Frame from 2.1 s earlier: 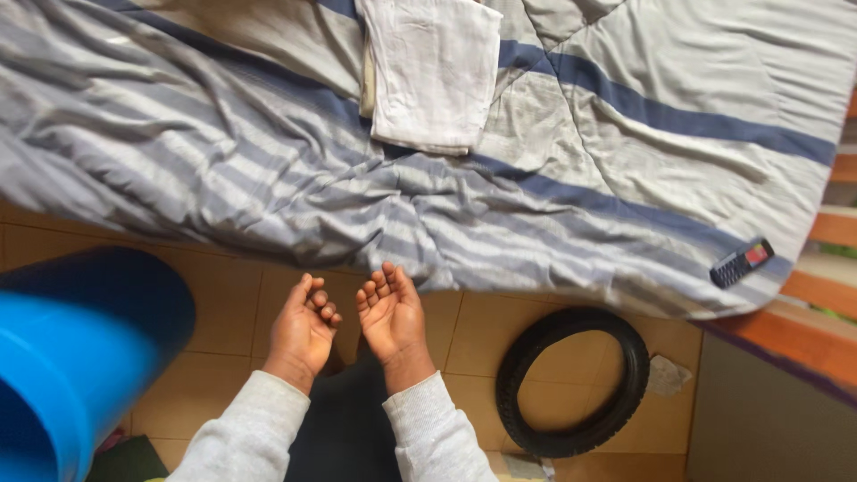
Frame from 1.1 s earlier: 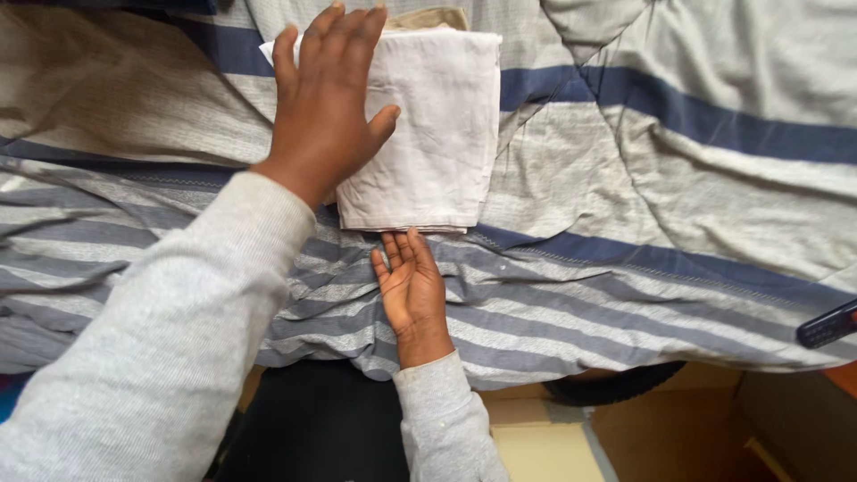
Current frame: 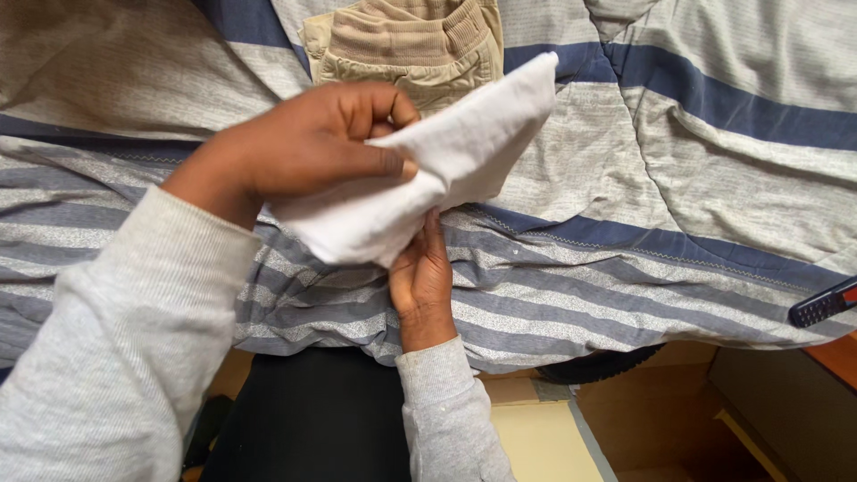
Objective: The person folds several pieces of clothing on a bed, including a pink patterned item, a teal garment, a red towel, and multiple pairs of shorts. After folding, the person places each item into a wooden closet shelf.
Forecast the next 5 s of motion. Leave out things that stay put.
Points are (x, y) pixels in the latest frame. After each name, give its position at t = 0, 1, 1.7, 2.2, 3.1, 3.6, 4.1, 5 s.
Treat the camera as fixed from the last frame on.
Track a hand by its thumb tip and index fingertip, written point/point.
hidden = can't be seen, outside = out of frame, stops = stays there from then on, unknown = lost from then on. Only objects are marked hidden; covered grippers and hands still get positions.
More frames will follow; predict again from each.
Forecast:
folded white garment: (428, 167) (288, 378) outside outside outside outside outside outside
left hand: (406, 170)/(418, 153) outside/(253, 391) outside outside outside outside outside outside
right hand: (437, 214)/(418, 197) (330, 360)/(220, 338) outside outside outside outside outside outside

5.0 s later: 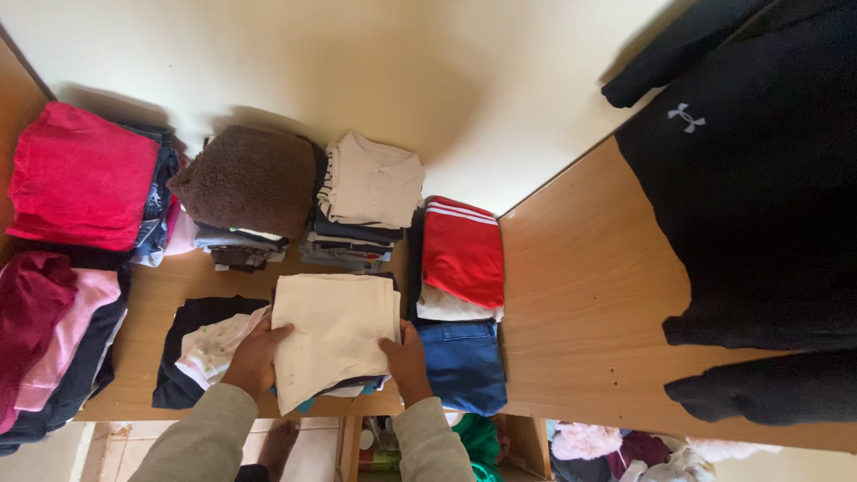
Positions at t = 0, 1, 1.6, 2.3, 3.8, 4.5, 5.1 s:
left hand: (291, 326)/(295, 312) (300, 328)/(279, 299) outside outside outside outside outside
right hand: (381, 340)/(388, 322) (393, 349)/(416, 336) outside outside outside outside outside

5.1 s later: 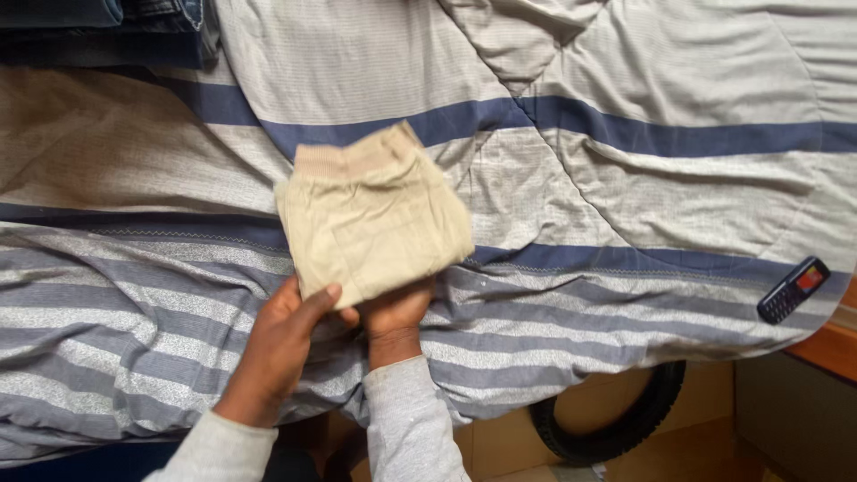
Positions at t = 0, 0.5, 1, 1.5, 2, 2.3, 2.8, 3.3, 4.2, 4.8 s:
folded beige shorts: (374, 218) outside outside hidden hidden hidden outside outside outside outside
left hand: (334, 289)/(344, 281) outside outside outside outside outside outside outside outside outside
right hand: (435, 250)/(392, 216) (533, 465)/(484, 411) outside outside outside outside outside outside outside outside

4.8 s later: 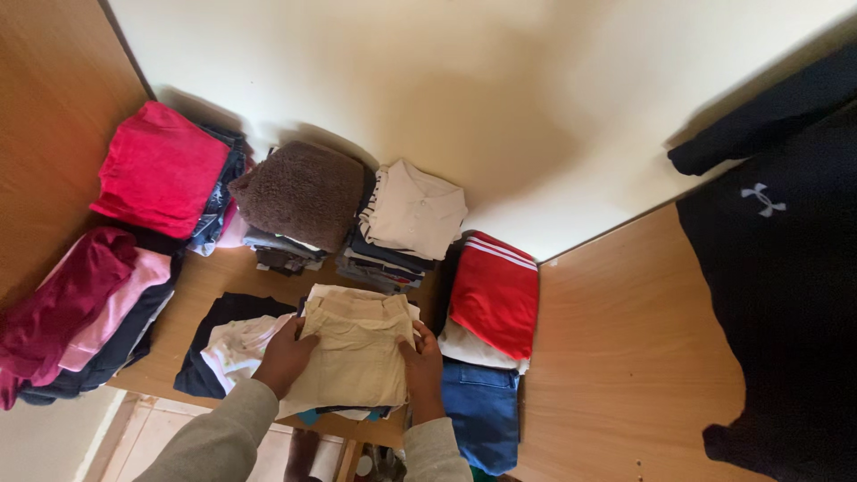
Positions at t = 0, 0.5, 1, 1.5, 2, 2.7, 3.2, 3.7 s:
left hand: (317, 335)/(313, 321) (309, 335)/(301, 316) (100, 397)/(116, 378) outside outside unknown
right hand: (399, 340)/(412, 324) (404, 335)/(421, 321) (192, 355)/(195, 327) outside unknown

